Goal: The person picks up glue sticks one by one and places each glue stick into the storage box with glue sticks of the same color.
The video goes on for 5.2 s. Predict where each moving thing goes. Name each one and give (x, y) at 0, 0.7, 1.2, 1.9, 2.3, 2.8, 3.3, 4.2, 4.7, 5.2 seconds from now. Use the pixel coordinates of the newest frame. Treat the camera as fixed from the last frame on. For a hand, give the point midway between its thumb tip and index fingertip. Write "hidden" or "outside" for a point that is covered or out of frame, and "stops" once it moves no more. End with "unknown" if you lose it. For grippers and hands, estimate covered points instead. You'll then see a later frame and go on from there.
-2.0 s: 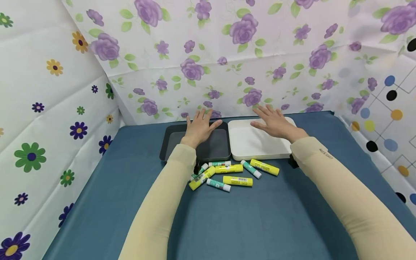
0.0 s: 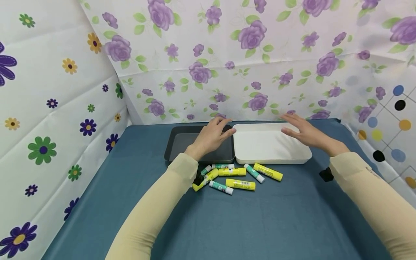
left hand: (231, 125) (236, 138) (235, 144) (234, 151) (231, 155) (230, 161) (231, 169) (237, 178) (240, 182) (241, 182)
right hand: (277, 124) (286, 130) (293, 131) (296, 135) (298, 136) (300, 137) (300, 141) (300, 144) stops

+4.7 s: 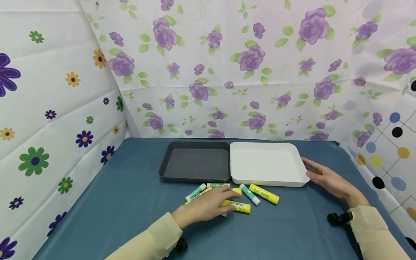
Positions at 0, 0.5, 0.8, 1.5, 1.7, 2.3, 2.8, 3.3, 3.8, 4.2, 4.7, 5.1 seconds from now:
yellow glue stick: (237, 207) (237, 207) (237, 207) (237, 207) (237, 206) (234, 189) (225, 168) (208, 158) (202, 154) stops
left hand: (236, 201) (237, 202) (237, 202) (236, 204) (236, 204) (233, 187) (223, 166) (208, 155) (203, 152) stops

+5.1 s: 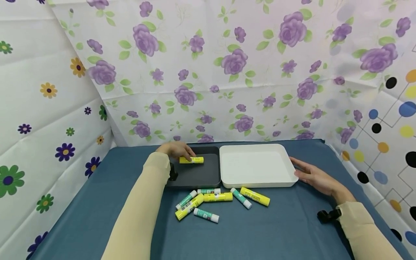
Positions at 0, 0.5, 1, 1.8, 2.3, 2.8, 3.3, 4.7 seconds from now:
left hand: (192, 158) (192, 160) (192, 159) (190, 159) (190, 158) (192, 151) (196, 161) (206, 200)

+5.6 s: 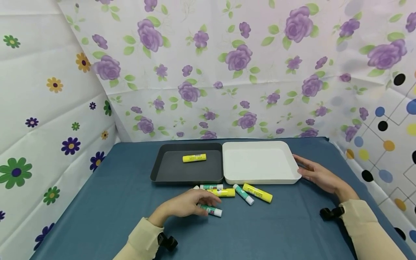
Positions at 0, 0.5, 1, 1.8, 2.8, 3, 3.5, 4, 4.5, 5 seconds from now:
green and white glue stick: (211, 210) (210, 211) (211, 212) (214, 210) (217, 184) (219, 176) (223, 165) (232, 157) (237, 154) (240, 156)
left hand: (213, 206) (213, 209) (213, 210) (216, 207) (218, 181) (220, 173) (224, 163) (233, 155) (238, 152) (241, 153)

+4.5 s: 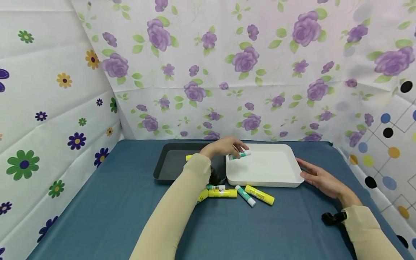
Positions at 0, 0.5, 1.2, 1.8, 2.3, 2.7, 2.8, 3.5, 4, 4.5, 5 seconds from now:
left hand: (241, 153) (244, 154) (246, 154) (247, 157) (246, 158) (246, 157) (246, 156) (243, 149) (241, 148) (231, 153) (213, 168)

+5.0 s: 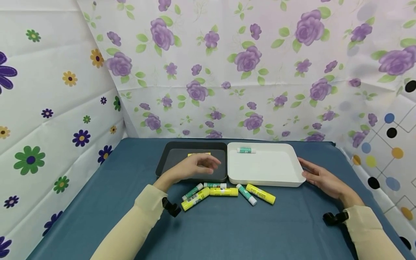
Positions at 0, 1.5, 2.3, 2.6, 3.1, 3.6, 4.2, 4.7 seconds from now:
left hand: (214, 166) (199, 187) (200, 189) (200, 190) (201, 194) stops

